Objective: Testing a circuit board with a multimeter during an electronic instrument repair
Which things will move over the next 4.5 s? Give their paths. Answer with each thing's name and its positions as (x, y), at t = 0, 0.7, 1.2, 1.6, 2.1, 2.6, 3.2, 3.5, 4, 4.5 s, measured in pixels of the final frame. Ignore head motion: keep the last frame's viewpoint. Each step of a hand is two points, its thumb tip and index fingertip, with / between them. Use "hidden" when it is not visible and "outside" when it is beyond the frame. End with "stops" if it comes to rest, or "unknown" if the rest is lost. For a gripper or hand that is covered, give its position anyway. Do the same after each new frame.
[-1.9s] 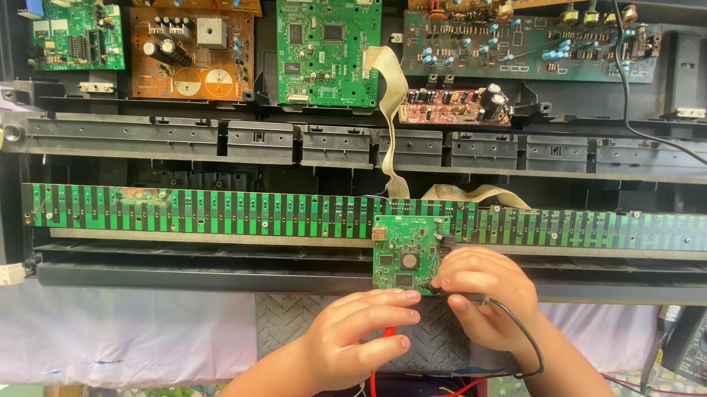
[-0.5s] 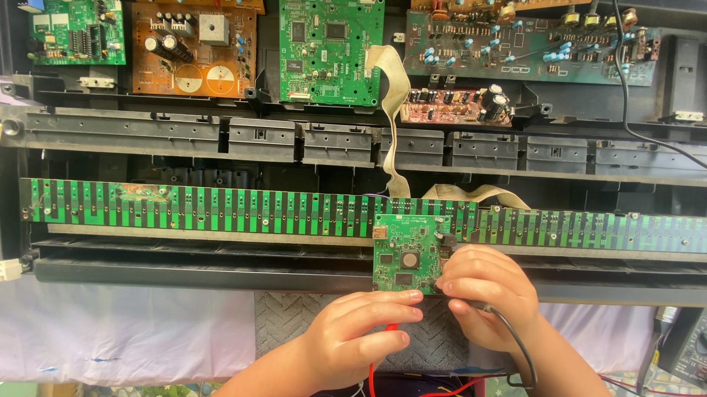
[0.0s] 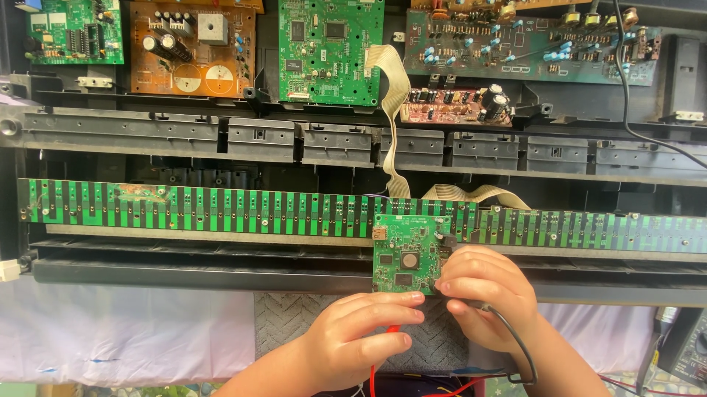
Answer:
red multimeter probe: (393, 329) (395, 327) (390, 325) (390, 325) (391, 329) (392, 328) (388, 324) (389, 327) (392, 327) (366, 309)
black multimeter probe: (470, 302) (471, 301) (470, 301) (470, 300) (469, 295) (464, 314) (464, 311) (465, 310) (463, 301) (478, 255)
left hand: (404, 339)/(407, 338) (404, 339)/(408, 337) (399, 335)/(402, 335) (396, 332)/(401, 335) (403, 339)/(413, 320) (405, 339)/(406, 338) (393, 333)/(402, 336) (396, 336)/(403, 339) (399, 335)/(406, 337) (386, 299)/(395, 300)
right hand: (455, 305)/(444, 288) (457, 305)/(445, 288) (455, 306)/(441, 288) (454, 305)/(441, 288) (457, 302)/(443, 284) (447, 322)/(430, 291) (445, 316)/(429, 290) (448, 314)/(432, 288) (446, 310)/(432, 284) (469, 254)/(450, 239)

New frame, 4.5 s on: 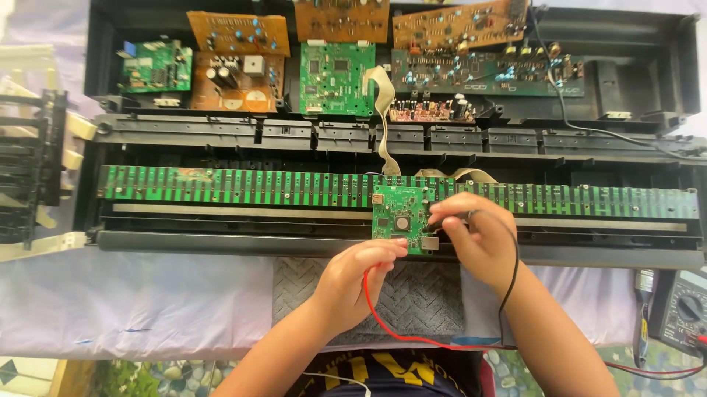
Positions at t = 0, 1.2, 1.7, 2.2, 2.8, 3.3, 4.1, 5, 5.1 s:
red multimeter probe: (369, 269) (412, 272) (406, 267) (403, 270) (402, 271) (399, 271) (401, 273) (402, 282) (400, 283)
black multimeter probe: (455, 221) (454, 262) (453, 262) (454, 262) (454, 272) (450, 271) (450, 273) (458, 269) (458, 270)
left hand: (385, 261)/(392, 258) (409, 256)/(418, 254) (396, 258)/(411, 258) (410, 272)/(422, 272) (410, 271)/(423, 272) (408, 274)/(419, 275) (411, 274)/(422, 277) (413, 279)/(427, 280) (412, 279)/(426, 281)
right hand: (447, 218)/(433, 213) (458, 252)/(433, 250) (453, 260)/(429, 255) (451, 264)/(430, 259) (444, 287)/(424, 270) (443, 281)/(423, 266) (444, 282)/(434, 275) (447, 276)/(440, 268) (448, 274)/(443, 268)

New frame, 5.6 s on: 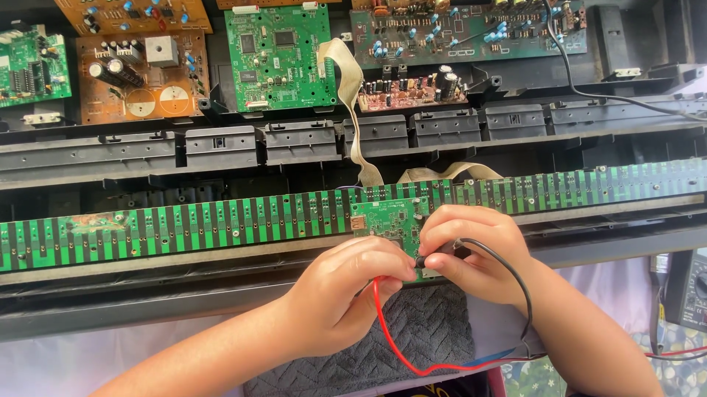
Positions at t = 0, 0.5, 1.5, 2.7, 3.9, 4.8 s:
right hand: (430, 261)/(425, 253) (433, 260)/(427, 252) (432, 284)/(416, 265) (434, 275)/(421, 256) (428, 283)/(416, 265) (432, 275)/(422, 256)

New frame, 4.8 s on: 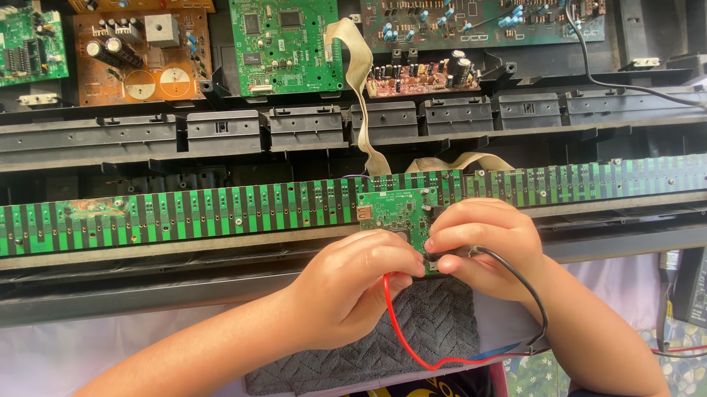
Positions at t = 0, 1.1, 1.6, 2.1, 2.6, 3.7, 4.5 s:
black multimeter probe: (453, 254) (458, 254) (466, 257) (465, 303) (462, 308) (457, 309) (458, 300)
right hand: (444, 268)/(432, 248) (451, 270)/(429, 244) (464, 272)/(437, 248) (453, 321)/(425, 293) (455, 323)/(421, 294) (448, 333)/(421, 303) (444, 322)/(421, 293)

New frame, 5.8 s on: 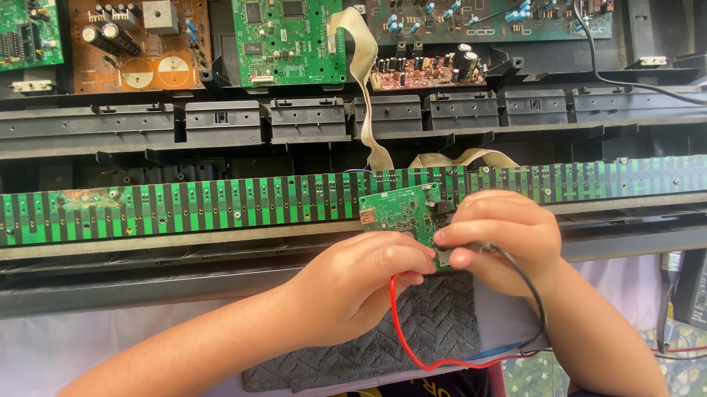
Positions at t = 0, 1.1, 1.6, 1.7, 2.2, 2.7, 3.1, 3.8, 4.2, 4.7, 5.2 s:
black multimeter probe: (470, 246) (478, 225) (476, 221) (476, 221) (478, 213) (474, 224) (473, 230) (464, 247) (468, 244) (472, 238) (472, 229)
right hand: (455, 263)/(441, 239) (471, 217)/(472, 231) (471, 221)/(466, 224) (474, 220)/(466, 223) (472, 209)/(465, 218) (472, 223)/(458, 226) (472, 229)/(461, 228) (456, 258)/(458, 242) (458, 249)/(457, 237) (466, 239)/(464, 237) (463, 221)/(462, 229)

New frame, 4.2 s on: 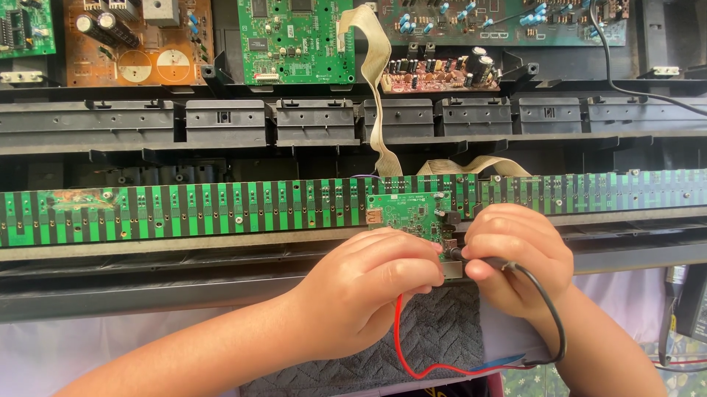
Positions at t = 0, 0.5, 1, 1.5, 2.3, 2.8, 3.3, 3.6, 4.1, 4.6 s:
red multimeter probe: (400, 298) (401, 299) (400, 298) (400, 297) (394, 284) (394, 276) (395, 281) stops
black multimeter probe: (482, 260) (486, 253) (486, 243) (493, 227) (491, 227) (500, 221) (498, 220) (496, 226) (488, 220) (492, 215)
right hand: (472, 266)/(469, 251) (481, 255)/(476, 251) (477, 236)/(474, 242) (490, 226)/(480, 228) (485, 226)/(477, 228) (496, 222)/(484, 220) (496, 215)/(483, 222) (490, 221)/(479, 228) (480, 214)/(472, 223) (489, 209)/(479, 217)

